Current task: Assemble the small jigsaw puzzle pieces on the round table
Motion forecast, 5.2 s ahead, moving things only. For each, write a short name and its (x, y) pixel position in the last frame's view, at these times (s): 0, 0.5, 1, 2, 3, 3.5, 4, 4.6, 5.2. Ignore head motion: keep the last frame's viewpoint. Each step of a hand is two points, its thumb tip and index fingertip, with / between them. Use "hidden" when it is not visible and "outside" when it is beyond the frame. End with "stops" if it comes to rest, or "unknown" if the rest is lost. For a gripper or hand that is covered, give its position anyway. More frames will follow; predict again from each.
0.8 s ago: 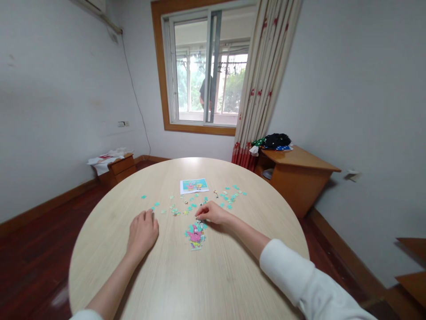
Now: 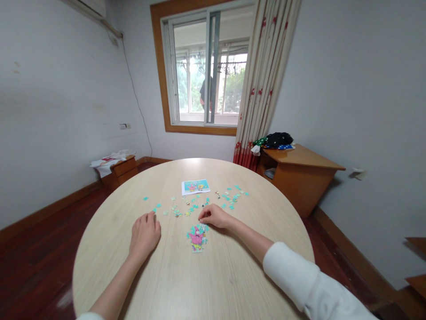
small teal jigsaw piece: (200, 221) (206, 209) (206, 220) (203, 226) stops
left hand: (155, 221)/(154, 214) (155, 221)/(154, 217) (157, 223)/(154, 216) (158, 237)/(158, 233) (154, 238)/(158, 234) (154, 237)/(158, 235) (183, 229)/(183, 217) (185, 219)/(184, 209) (184, 209)/(186, 201)
right hand: (199, 223)/(199, 222) (204, 212)/(203, 211) (208, 225)/(203, 217) (202, 236)/(202, 224) (202, 236)/(201, 226) (205, 234)/(202, 224) (207, 232)/(203, 224) (206, 232)/(203, 226) (206, 234)/(203, 229)

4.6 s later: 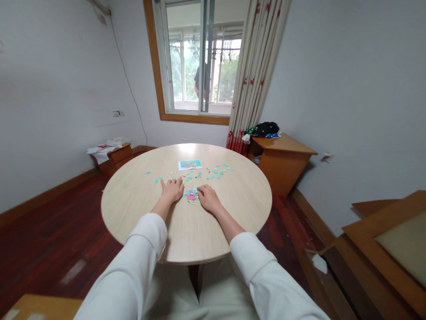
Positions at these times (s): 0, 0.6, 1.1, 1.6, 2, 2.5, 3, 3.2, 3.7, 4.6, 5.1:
small pale jigsaw piece: hidden hidden hidden hidden hidden (178, 189) (178, 189) (184, 188) (195, 191) (187, 194) (188, 194)
left hand: (183, 184)/(181, 179) (182, 179)/(183, 174) (176, 181)/(180, 181) (174, 185)/(177, 187) (176, 188)/(178, 187) (177, 190)/(177, 189) (177, 188)/(178, 187) (185, 188)/(184, 187) (197, 193)/(196, 192) (184, 195)/(188, 195) (186, 197)/(190, 197)
right hand: (199, 192)/(196, 189) (199, 193)/(196, 190) (200, 192)/(197, 190) (205, 187)/(201, 184) (207, 186)/(203, 185) (207, 186)/(202, 187) (206, 188)/(201, 187) (203, 188)/(199, 186) (196, 193)/(193, 191) (202, 194)/(199, 192) (202, 195)/(198, 194)

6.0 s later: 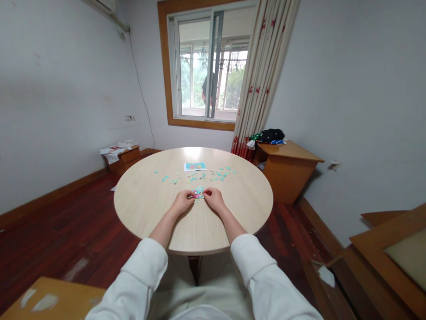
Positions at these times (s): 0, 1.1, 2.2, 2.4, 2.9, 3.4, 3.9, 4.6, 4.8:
left hand: (194, 199)/(197, 198) (194, 199)/(196, 198) (194, 199)/(196, 198) (194, 199)/(196, 198) (192, 195)/(193, 195) (175, 185)/(173, 186) (163, 186)/(161, 185) stops
right hand: (205, 195)/(202, 194) (203, 194)/(200, 193) (200, 199)/(196, 198) (200, 198)/(197, 198) (218, 184)/(218, 184) (224, 184)/(225, 183) stops

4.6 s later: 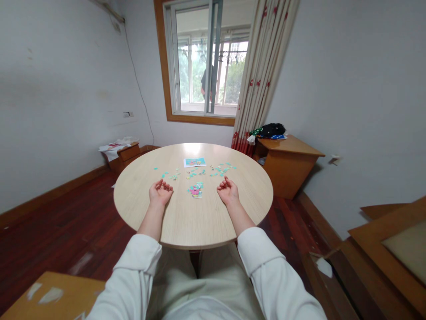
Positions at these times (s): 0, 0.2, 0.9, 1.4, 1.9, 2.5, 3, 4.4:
left hand: (162, 182)/(161, 181) (162, 182)/(161, 181) (166, 182)/(164, 181) (177, 184)/(176, 181) (186, 187)/(186, 186) stops
right hand: (225, 180)/(226, 177) (225, 180)/(226, 177) (225, 180)/(226, 178) (224, 180)/(226, 178) (223, 180)/(224, 178) (222, 180)/(223, 178) (215, 185)/(212, 183) (212, 181)/(213, 180)

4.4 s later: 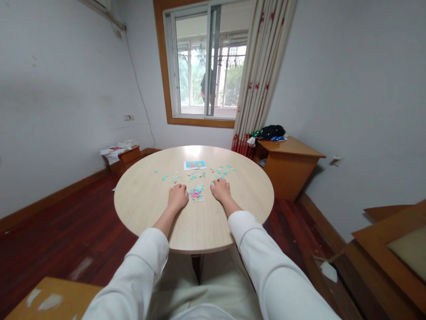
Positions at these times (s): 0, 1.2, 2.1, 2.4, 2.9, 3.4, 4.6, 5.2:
small turquoise and green jigsaw piece: (213, 182) (213, 185) (212, 186) (213, 187) (221, 181) stops
right hand: (212, 184)/(213, 182) (213, 186)/(214, 185) (213, 186)/(216, 186) (214, 186)/(215, 187) (221, 180)/(223, 179) (221, 180)/(220, 180) stops

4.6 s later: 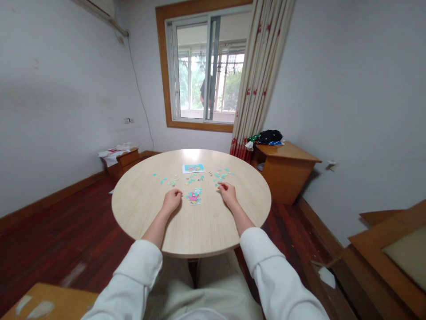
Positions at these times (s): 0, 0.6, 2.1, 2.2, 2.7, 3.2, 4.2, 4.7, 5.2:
small turquoise and green jigsaw piece: (218, 186) (218, 186) (217, 186) (217, 186) (217, 186) (216, 186) (216, 187) (215, 187) (210, 192)
right hand: (218, 185)/(217, 184) (218, 185)/(217, 184) (218, 187)/(216, 184) (219, 187)/(216, 185) (218, 188)/(216, 186) (219, 188)/(215, 186) (218, 189)/(214, 186) (218, 189)/(214, 187) (213, 192)/(209, 190)

